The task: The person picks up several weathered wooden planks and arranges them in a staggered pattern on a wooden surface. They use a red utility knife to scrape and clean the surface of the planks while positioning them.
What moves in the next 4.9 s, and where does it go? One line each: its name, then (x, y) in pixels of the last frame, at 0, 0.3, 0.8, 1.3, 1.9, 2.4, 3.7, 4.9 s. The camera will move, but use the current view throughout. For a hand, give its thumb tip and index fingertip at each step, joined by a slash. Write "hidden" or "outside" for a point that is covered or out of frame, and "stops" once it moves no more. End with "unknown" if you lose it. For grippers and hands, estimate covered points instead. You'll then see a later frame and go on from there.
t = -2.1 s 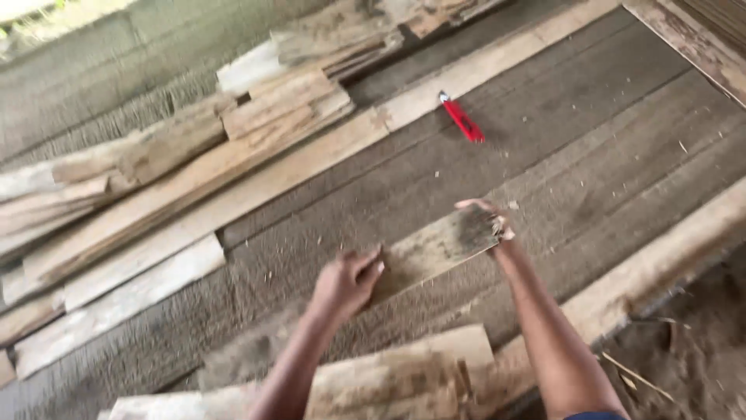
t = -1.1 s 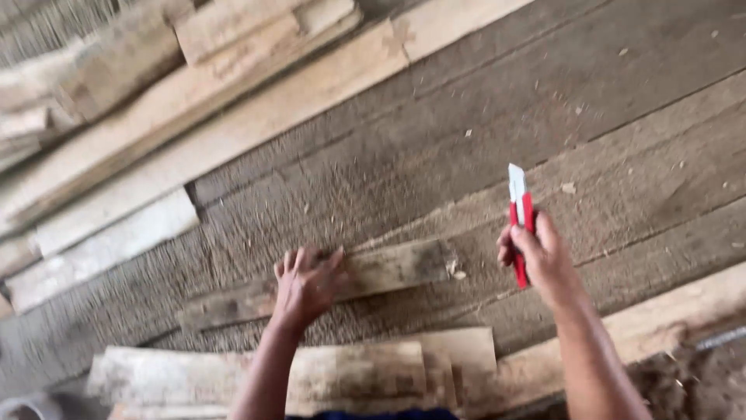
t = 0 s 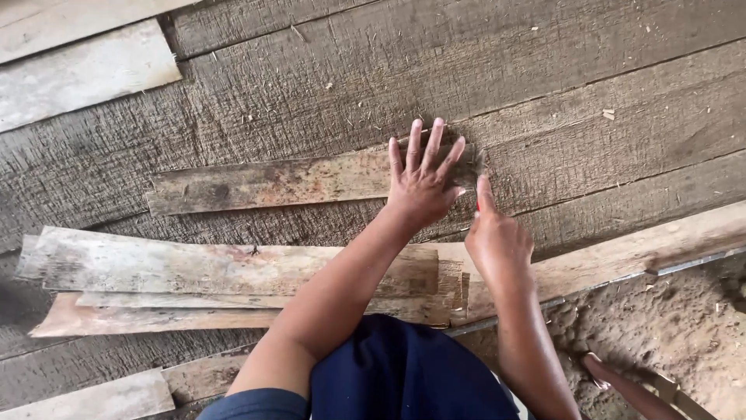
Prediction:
red utility knife: (478, 208) (493, 243) (495, 227) (496, 210) (305, 418) outside outside outside
pale plank with reddish stain: (315, 178) (309, 181) (301, 178) (210, 233) (191, 279) outside outside outside
left hand: (459, 188)/(462, 140) (457, 193)/(459, 144) (442, 193)/(470, 177) (404, 210)/(425, 189) (344, 303)/(317, 294) outside outside outside
right hand: (482, 222)/(486, 182) (492, 255)/(506, 214) (472, 201)/(480, 212) (497, 197)/(505, 186) (366, 284)/(367, 307) outside (32, 196)/outside (42, 181)/(12, 142)

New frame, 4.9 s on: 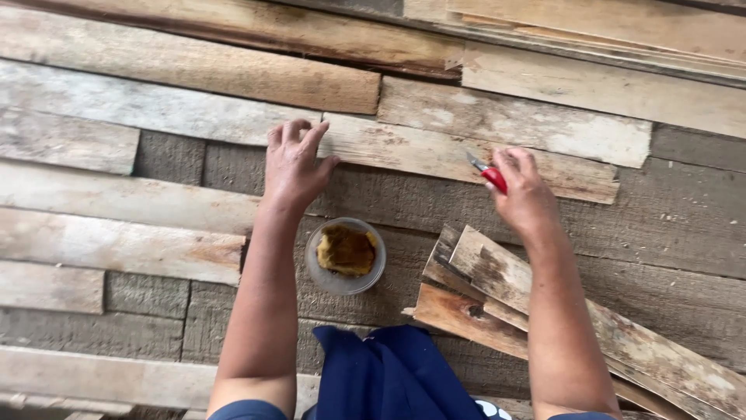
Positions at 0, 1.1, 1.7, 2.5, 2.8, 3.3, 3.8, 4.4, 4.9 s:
red utility knife: (492, 176) (552, 294) (541, 258) (534, 286) (537, 281) (471, 225) (465, 229) (497, 291) (469, 299)
clear plastic tub of brown paste: (345, 255) (376, 201) (434, 106) stops
mottled plank with dark end: (600, 327) (600, 327) (600, 327) (598, 315) (505, 263) (460, 210) (440, 218) (459, 276) (447, 282)
left hand: (336, 163)/(325, 127) (339, 201)/(338, 183) (411, 120)/(385, 91) (477, 260)/(471, 221) (356, 205)/(350, 169) (245, 196)/(229, 172) (234, 188)/(243, 193) (219, 248)/(238, 237) (209, 287)/(230, 271)
right hand: (487, 191)/(495, 154) (539, 305)/(550, 282) (525, 271)/(526, 255) (507, 310)/(534, 257) (514, 315)/(540, 251) (454, 253)/(471, 198) (449, 258)/(462, 197) (473, 327)/(489, 261) (454, 339)/(467, 271)

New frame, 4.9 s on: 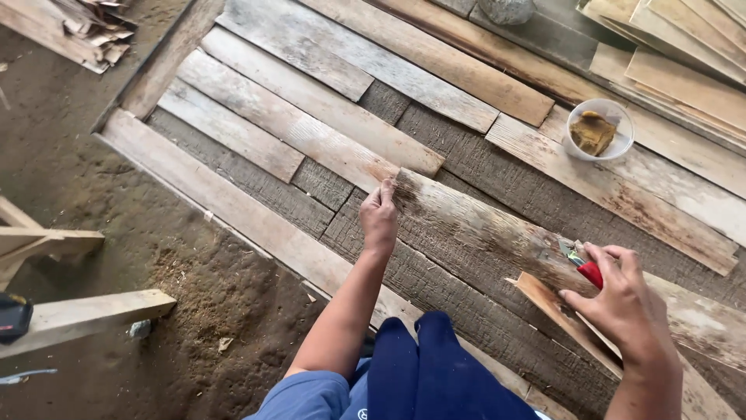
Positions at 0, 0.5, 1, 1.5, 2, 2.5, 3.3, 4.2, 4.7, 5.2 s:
red utility knife: (589, 271) (549, 204) (510, 175) (505, 175) (500, 184) (496, 191) (555, 209) (558, 212) (626, 276) (656, 331)
mottled plank with dark end: (565, 259) (535, 193) (496, 166) (487, 156) (485, 153) (475, 151) (482, 154) (492, 162) (481, 154) (481, 154)
left hand: (387, 184)/(398, 185) (360, 130)/(365, 117) (375, 104)/(387, 88) (412, 120)/(399, 96) (417, 132)/(398, 97) (414, 129)/(396, 92) (413, 129)/(395, 93) (418, 126)/(396, 92) (433, 152)/(427, 114) (542, 327)/(532, 319)
right hand: (562, 299)/(592, 251) (523, 227)/(554, 186) (492, 195)/(515, 156) (487, 195)/(511, 157) (487, 192)/(506, 159) (493, 198)/(505, 166) (540, 215)/(566, 205) (543, 215)/(569, 213) (614, 277)/(623, 271) (617, 328)/(652, 316)

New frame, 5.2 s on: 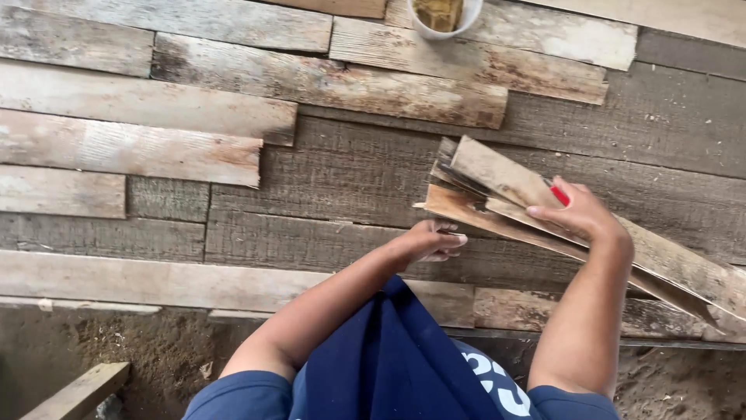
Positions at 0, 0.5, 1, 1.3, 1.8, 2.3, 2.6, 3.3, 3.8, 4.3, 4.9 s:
red utility knife: (559, 195) (526, 228) (526, 194) (438, 213) (431, 193) (446, 170) (437, 169) (434, 170) (427, 166) (428, 166) (497, 233)
orange-brown plank with dashed marks: (606, 228) (635, 279) (563, 241) (479, 203) (453, 171) (454, 146) (452, 145) (462, 151) (469, 149) (474, 154) (466, 155)
warped orange plank: (571, 251) (571, 288) (556, 291) stops
left hand: (465, 239)/(458, 229) (458, 247)/(458, 252) (404, 211)/(367, 191) (359, 161)/(335, 163) (353, 161)/(361, 162) (278, 159)/(281, 118) (296, 140)/(291, 117) (315, 167)/(306, 121) (311, 162)/(303, 119) (311, 163)/(303, 120) (350, 183)/(366, 127)
right hand: (527, 210)/(553, 179) (517, 266)/(517, 220) (516, 198)/(514, 186) (439, 207)/(430, 200) (427, 210)/(420, 174) (437, 181)/(438, 136) (428, 180)/(427, 135) (430, 179)/(424, 132) (441, 175)/(419, 128) (437, 175)/(423, 128) (490, 265)/(486, 212)

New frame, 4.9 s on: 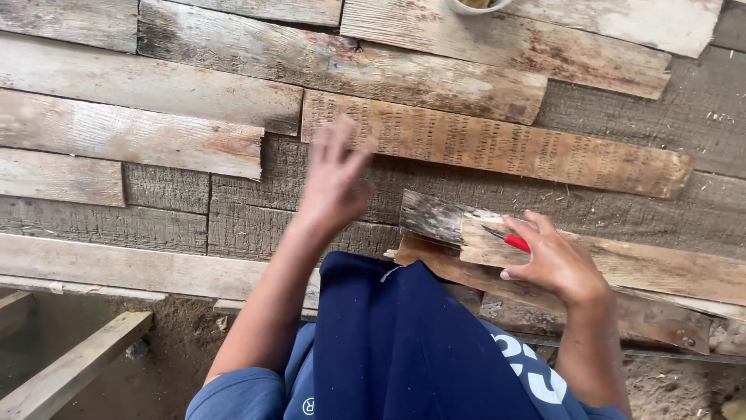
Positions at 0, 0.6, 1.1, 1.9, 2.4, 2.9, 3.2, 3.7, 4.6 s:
red utility knife: (516, 243) (551, 218) (438, 214) (394, 207) (388, 204) (439, 212) (591, 213) (615, 222) (626, 224)
brown wavy-grained plank: (618, 266) (628, 227) (529, 223) (461, 202) (456, 197) (455, 197) (431, 190) (425, 203) (446, 199)
long whitish plank with blackened end: (437, 219) (570, 274) (559, 273) stops
left hand: (361, 180)/(381, 123) (406, 253)/(437, 243) (367, 206)/(372, 210) (258, 150)/(260, 126) (271, 150)/(267, 126) (283, 157)/(266, 128) (275, 156)/(271, 131) (315, 182)/(313, 161) (354, 213)/(376, 189)
right hand: (504, 277)/(506, 217) (549, 225)/(538, 188) (423, 234)/(419, 189) (394, 213)/(378, 174) (391, 208)/(373, 170) (439, 221)/(432, 181) (564, 213)/(595, 207) (582, 217)/(600, 226) (594, 215)/(615, 217)

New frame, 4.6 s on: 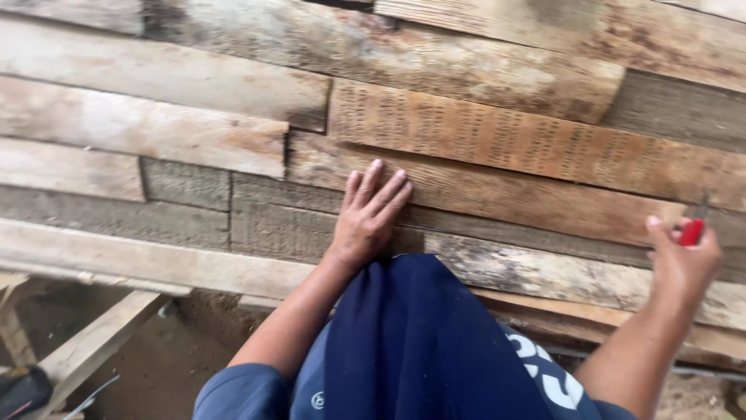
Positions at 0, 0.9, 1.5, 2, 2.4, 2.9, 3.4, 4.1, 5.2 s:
red utility knife: (692, 231) (692, 232) (685, 230) (680, 232) (659, 298) (650, 286) outside outside outside
brown wavy-grained plank: (484, 192) (491, 193) (476, 188) (466, 185) (476, 185) stops
long whitish plank with blackened end: (600, 283) (600, 283) (600, 283) (600, 283) (615, 283) (663, 290) outside outside outside
left hand: (384, 210)/(410, 187) (388, 206)/(410, 186) (387, 206)/(410, 185) (391, 205)/(408, 191) (445, 290)/(458, 268) (449, 280)/(467, 261) (563, 262)/(560, 241) (580, 120)/(597, 76) (607, 117)/(624, 83)
right hand: (653, 218)/(678, 222) (655, 217)/(679, 220) (646, 218)/(674, 216) (652, 222)/(692, 219) (640, 311)/(655, 280) (656, 297)/(651, 286) outside outside outside

